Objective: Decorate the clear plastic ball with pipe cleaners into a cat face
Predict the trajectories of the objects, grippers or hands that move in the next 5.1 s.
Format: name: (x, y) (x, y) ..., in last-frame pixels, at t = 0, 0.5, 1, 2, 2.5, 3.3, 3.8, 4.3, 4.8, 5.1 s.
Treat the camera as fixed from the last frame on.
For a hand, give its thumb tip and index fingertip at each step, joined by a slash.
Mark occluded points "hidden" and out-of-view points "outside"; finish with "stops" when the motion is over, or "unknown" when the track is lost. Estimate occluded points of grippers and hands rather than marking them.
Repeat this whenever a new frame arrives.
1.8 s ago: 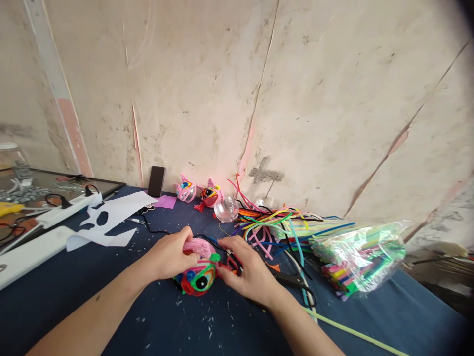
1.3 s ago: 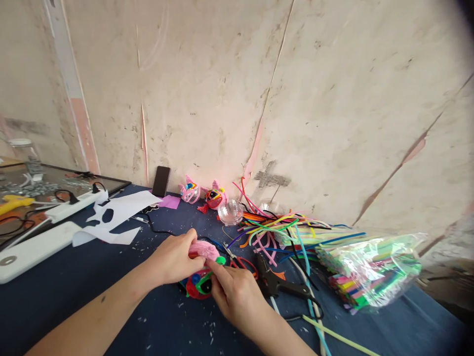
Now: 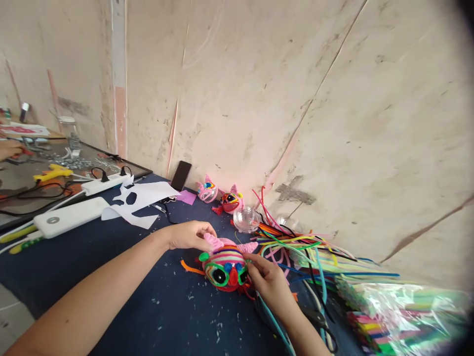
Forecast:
large pipe-cleaner cat-face ball with pink ears and green eyes: (226, 265) (226, 266) (226, 266) (228, 262) (228, 259) (236, 243) (227, 248) stops
left hand: (214, 251)/(217, 241) (215, 254)/(217, 246) (213, 256)/(216, 244) (211, 259)/(217, 240) (222, 261)/(227, 236) (227, 252)/(224, 225) (218, 250)/(219, 234) (217, 253)/(219, 236) (215, 259)/(222, 235) (210, 261)/(222, 235)
right hand: (245, 262)/(239, 259) (246, 263)/(239, 260) (246, 263)/(238, 260) (246, 262)/(239, 258) (245, 260)/(238, 257) (257, 253)/(250, 238) (240, 257)/(239, 244) stops

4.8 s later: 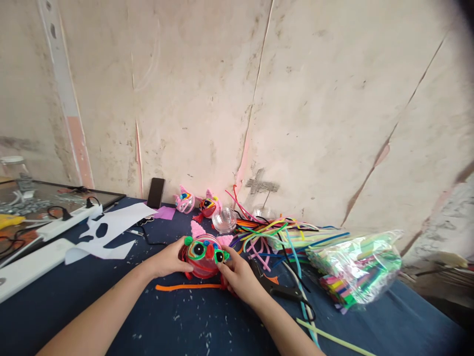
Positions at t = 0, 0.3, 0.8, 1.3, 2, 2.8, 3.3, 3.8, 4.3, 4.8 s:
right hand: (216, 261)/(217, 248) (216, 262)/(217, 249) (217, 262)/(218, 248) (217, 262)/(218, 249) (219, 261)/(219, 252) (219, 259)/(219, 252) (218, 259)/(219, 253) (219, 259)/(218, 251) (223, 254)/(218, 252) (226, 253)/(218, 251)

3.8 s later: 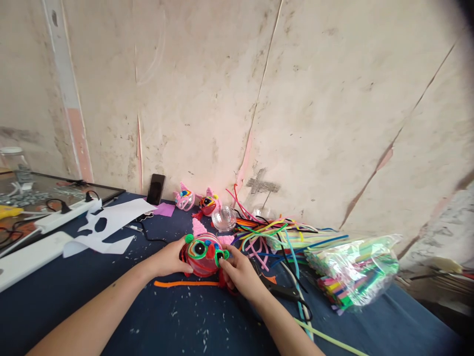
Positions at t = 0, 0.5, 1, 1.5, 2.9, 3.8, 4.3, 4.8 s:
right hand: (218, 257)/(218, 249) (223, 253)/(217, 250) (225, 251)/(218, 249) (227, 251)/(216, 247) (220, 269)/(210, 249) (215, 259)/(212, 255) (218, 260)/(212, 257) (219, 255)/(214, 253)

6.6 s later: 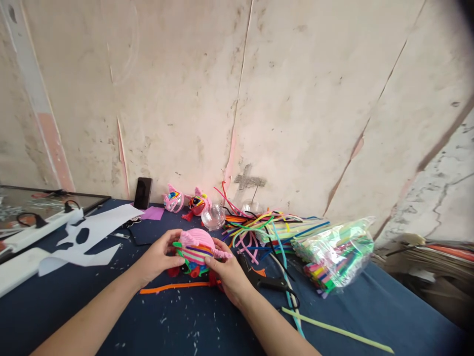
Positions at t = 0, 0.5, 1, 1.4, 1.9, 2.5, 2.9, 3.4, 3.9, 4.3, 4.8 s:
large pipe-cleaner cat-face ball with pink ears and green eyes: (196, 251) (195, 254) (197, 253) (201, 249) (202, 249) (197, 250) (201, 247) (204, 246) (196, 250) stops
left hand: (187, 259)/(186, 234) (189, 259)/(189, 236) (191, 253)/(188, 236) (190, 265)/(185, 228) (186, 263)/(183, 232) (184, 251)/(192, 241) (186, 264)/(190, 240) (184, 254)/(186, 246) (186, 261)/(183, 258) (184, 259)/(180, 256) (184, 256)/(179, 254)
right hand: (206, 258)/(210, 239) (210, 253)/(210, 242) (211, 250)/(210, 243) (223, 249)/(215, 232) (220, 256)/(219, 233) (209, 263)/(206, 244) (210, 259)/(212, 240) (215, 251)/(215, 248) (205, 256)/(209, 257) stops

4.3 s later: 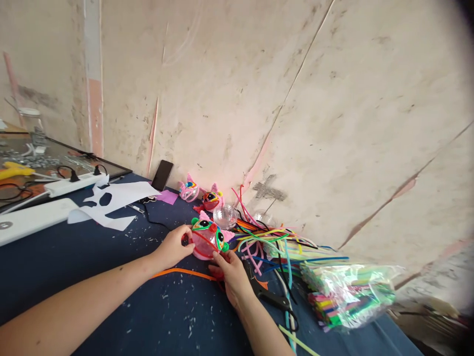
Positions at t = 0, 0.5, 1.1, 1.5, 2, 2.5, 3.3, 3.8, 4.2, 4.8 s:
left hand: (193, 245)/(191, 242) (194, 243)/(190, 240) (193, 236)/(195, 241) (203, 248)/(200, 255) (204, 257)/(200, 265) (199, 271)/(196, 274) (191, 240)/(193, 241) (197, 257)/(204, 252) (198, 259)/(205, 256) (203, 275)/(189, 291)
right hand: (213, 250)/(216, 252) (214, 250)/(215, 252) (215, 248)/(216, 252) (211, 257)/(207, 256) (209, 261)/(206, 270) (206, 271)/(205, 281) (222, 253)/(219, 258) (232, 248)/(227, 252) (215, 255)/(210, 259) (199, 281)/(201, 294)

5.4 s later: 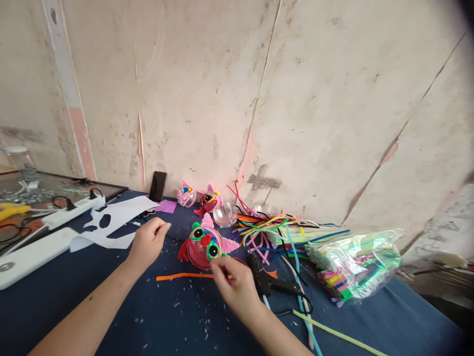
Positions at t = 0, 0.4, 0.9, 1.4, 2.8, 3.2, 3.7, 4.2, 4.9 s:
large pipe-cleaner cat-face ball with pink ears and green eyes: (204, 247) (210, 249) (207, 247) (206, 246) (207, 237) (205, 241) (208, 242) stops
left hand: (169, 224)/(168, 233) (211, 246)/(209, 252) (148, 226)/(149, 228) unknown
right hand: (213, 267)/(208, 274) (221, 258)/(214, 246) (222, 256)/(216, 245) (224, 254)/(219, 243) (223, 252)/(221, 238) (222, 253)/(220, 237) (230, 242)/(233, 253) (211, 263)/(214, 280) (208, 264)/(210, 280)

